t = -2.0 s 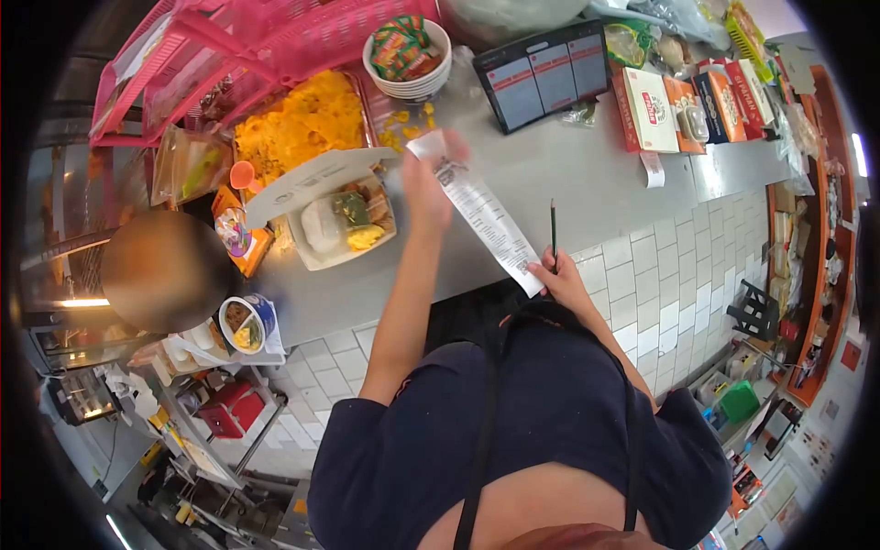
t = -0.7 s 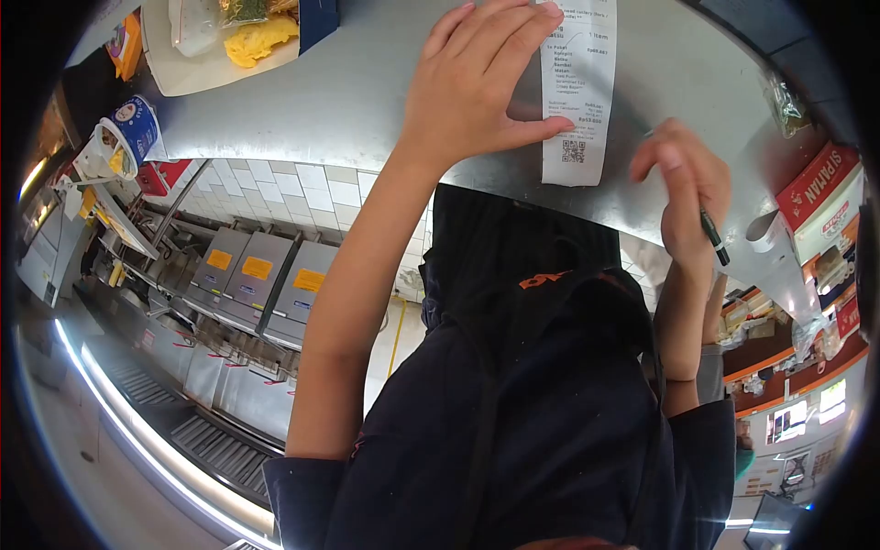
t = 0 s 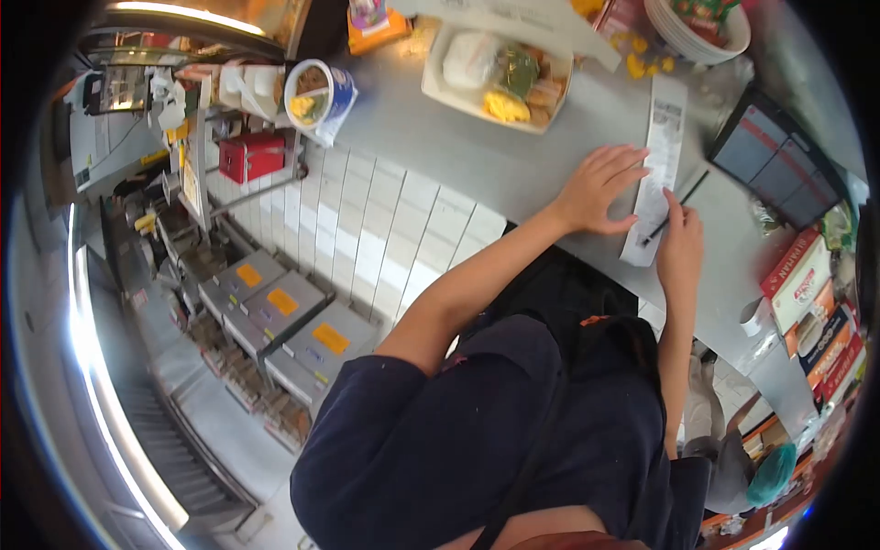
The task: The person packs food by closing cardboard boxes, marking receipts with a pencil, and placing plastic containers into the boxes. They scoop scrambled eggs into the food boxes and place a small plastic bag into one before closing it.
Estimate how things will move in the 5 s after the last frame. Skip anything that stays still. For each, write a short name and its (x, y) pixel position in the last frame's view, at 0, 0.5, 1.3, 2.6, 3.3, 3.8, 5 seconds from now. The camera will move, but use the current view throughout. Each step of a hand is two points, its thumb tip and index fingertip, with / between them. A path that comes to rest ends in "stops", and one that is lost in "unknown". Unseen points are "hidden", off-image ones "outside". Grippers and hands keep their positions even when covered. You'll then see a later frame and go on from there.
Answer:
dark green pencil: (677, 206) (598, 96) stops
orange Mang Katsu food box: (495, 76) (489, 81) (479, 94) stops
small bag of orange-brown sauce: (546, 91) hidden hidden (533, 117) (557, 125) (569, 2) hidden
left hand: (636, 215)/(646, 170) (455, 85)/(460, 71) (408, 60)/(431, 67) (446, 87)/(444, 80) (381, 95)/(379, 89) (361, 104)/(361, 99) (371, 105)/(371, 98)
right hand: (672, 225)/(669, 191) (502, 87)/(535, 95) (534, 66)/(583, 66) (545, 123)/(548, 112) (564, 111)/(554, 93) outside unknown

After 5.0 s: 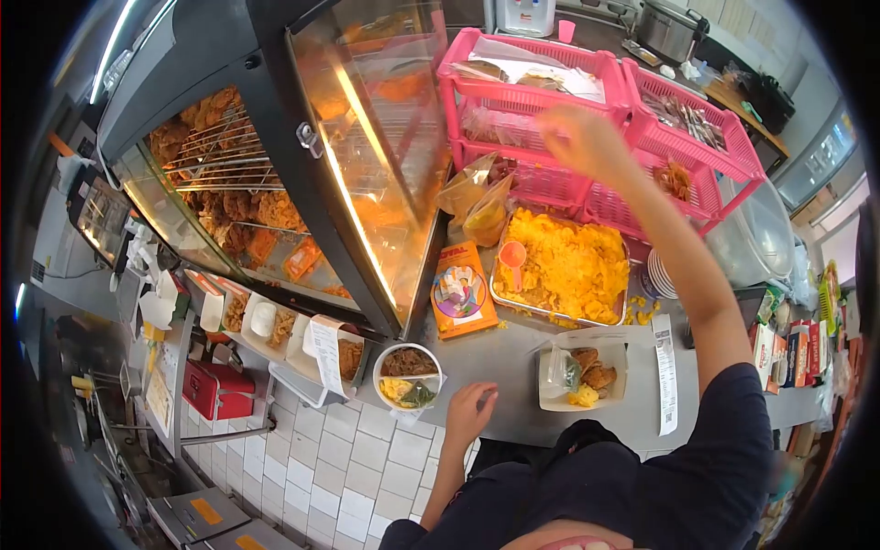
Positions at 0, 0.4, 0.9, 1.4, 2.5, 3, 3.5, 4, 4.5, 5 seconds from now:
orange Mang Katsu food box: (582, 373) (582, 373) (582, 373) (588, 371) (596, 387) (540, 366) (576, 373) stops
left hand: (496, 391)/(494, 385) (500, 402)/(499, 396) (561, 331)/(555, 315) (564, 380)/(543, 353) (537, 372)/(526, 360) (521, 393)/(523, 365) (550, 397)/(569, 382) (632, 503)/(645, 481) (704, 446)/(698, 436) (596, 527)/(582, 516)
right hand: (547, 126)/(538, 113) (525, 132)/(534, 134) (654, 383)/(653, 371) (611, 375)/(635, 356) (672, 384)/(680, 358) (738, 467)/(728, 466) (591, 403)/(589, 389) (662, 500)/(654, 488) (782, 412)/(781, 409) (805, 371)/(806, 374)

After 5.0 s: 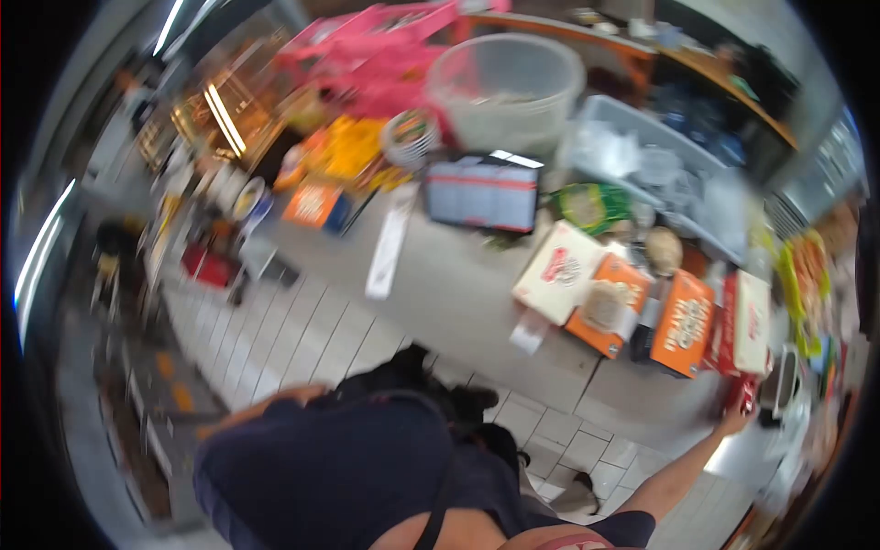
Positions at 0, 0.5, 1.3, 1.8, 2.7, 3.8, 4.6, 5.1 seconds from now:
orange Mang Katsu food box: (316, 206) (316, 206) (316, 206) (316, 206) (321, 199) (368, 262) (373, 267) (386, 252)
red tape dispenser: (744, 393) (687, 489) (442, 264) (442, 264) (442, 264) (442, 264) (410, 378) (420, 363)
left hand: (332, 400)/(338, 392) (358, 368)/(376, 359) (432, 327)/(446, 323) (454, 327)/(455, 330) (301, 208)/(306, 195) (346, 253)/(351, 251) (351, 255)/(392, 248) (358, 262)/(392, 222)
right hand: (745, 388)/(750, 396) (688, 484)/(697, 478) (442, 288)/(448, 283) (442, 360)/(443, 369) (303, 229)/(305, 234) (422, 279)/(462, 288) (395, 394)/(421, 406) (410, 382)/(434, 398)

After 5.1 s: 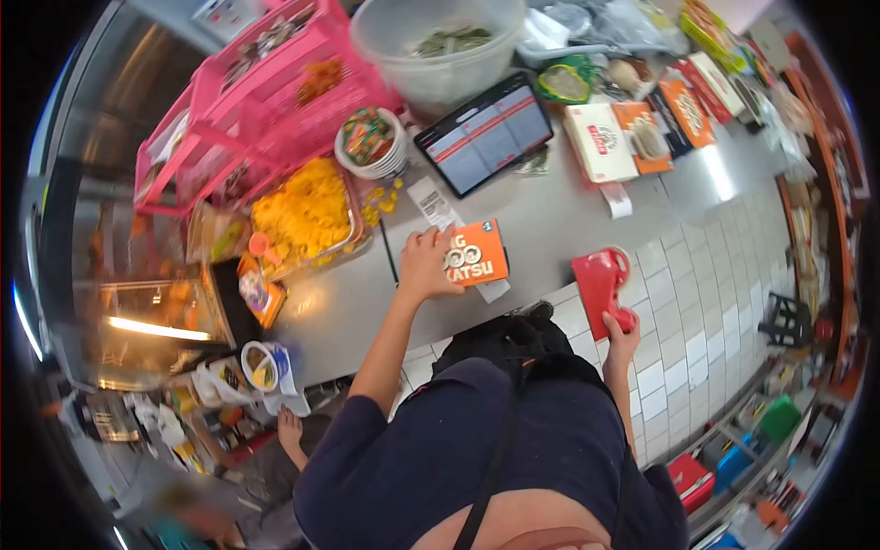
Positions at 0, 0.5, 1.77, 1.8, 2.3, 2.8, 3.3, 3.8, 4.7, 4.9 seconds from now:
long white receipt: (440, 213) (440, 213) (440, 213) (440, 213) (440, 213) (440, 213) (440, 213) (440, 213) (508, 138) (524, 121)
orange Mang Katsu food box: (465, 256) (463, 262) (463, 262) (463, 262) (463, 262) (463, 262) (457, 263) (455, 252) (484, 209) (547, 182)
red tape dispenser: (604, 291) (570, 251) stops
left hand: (457, 288)/(450, 226) (456, 201)/(420, 176) (444, 145)/(415, 134) (444, 145)/(415, 133) (449, 143)/(423, 132) (467, 140)/(433, 126) (458, 272)/(431, 283) (444, 250)/(445, 244) (460, 216)/(463, 197) (523, 166)/(519, 145)
right hand: (606, 311)/(622, 303) (601, 299)/(605, 260) (532, 107)/(519, 128) (532, 106)/(519, 125) (544, 107)/(527, 108) (557, 100)/(543, 98) (498, 223)/(485, 190) (472, 242)/(481, 242) (521, 196)/(505, 181) (574, 176)/(555, 165)

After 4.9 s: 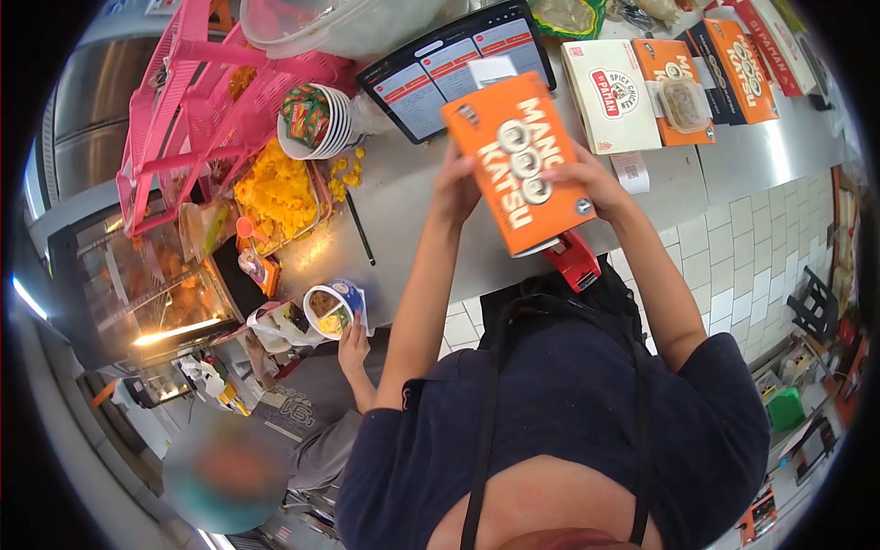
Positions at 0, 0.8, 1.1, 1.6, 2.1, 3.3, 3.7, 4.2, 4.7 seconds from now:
dark green pencil: (360, 228) (360, 228) (360, 228) (360, 228) (360, 228) (457, 272) (448, 271) (456, 244) (452, 242)
orange Mang Katsu food box: (520, 162) (569, 151) (578, 147) (569, 139) (571, 136) (562, 145) stops
red tape dispenser: (573, 261) (573, 261) (573, 261) (548, 241) stops
small clear bag of greens: (504, 131) (497, 137) (467, 163) stops
short white receipt: hidden (416, 298) (416, 298) (416, 298) (416, 298) (438, 258) (435, 245) stops
left hand: (469, 158)/(479, 113) (490, 164)/(490, 156) (476, 211)/(468, 196) (554, 263)/(508, 223) (549, 256)/(505, 222) (436, 254)/(421, 229) (452, 270)/(408, 212) (444, 255)/(412, 208) (441, 254)/(412, 209)
right hand: (544, 172)/(531, 140) (583, 151)/(573, 149) (592, 149)/(586, 146) (580, 147)/(585, 135) (597, 176)/(612, 146) (466, 252)/(461, 260) (480, 269)/(451, 229) (450, 236)/(445, 232) (448, 243)/(442, 242)

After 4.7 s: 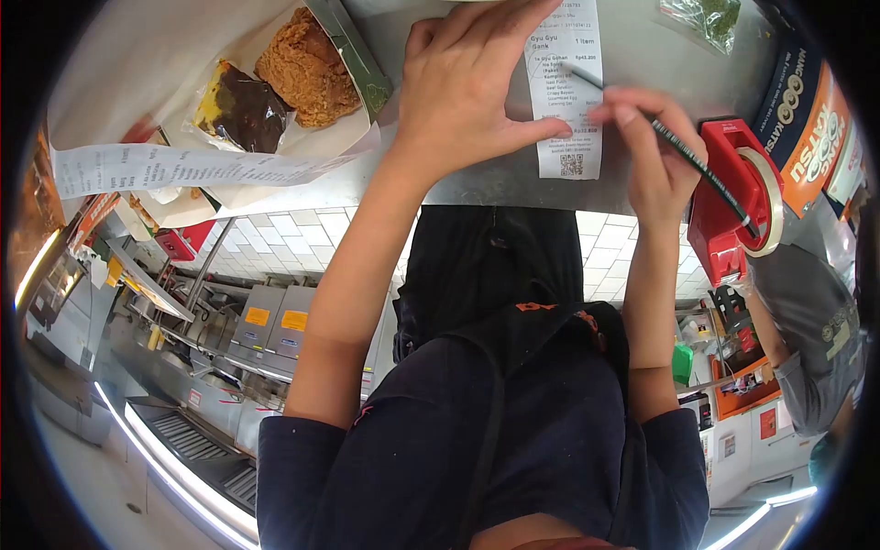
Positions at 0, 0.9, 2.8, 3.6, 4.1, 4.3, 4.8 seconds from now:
dark green pencil: (667, 140) (621, 199) (646, 112) (644, 131) stops
short white receipt: (567, 89) (570, 81) (578, 92) (582, 91) (604, 79) stops
left hand: (564, 116)/outside (561, 140)/outside (583, 147)/(572, 37) (577, 131)/(565, 40) (536, 70)/(519, 27) (583, 64)/(561, 27) (547, 296)/(512, 295)
right hand: (605, 110)/(593, 100) (603, 145)/(594, 135) (628, 118)/(638, 92) (685, 113)/(698, 91) unknown

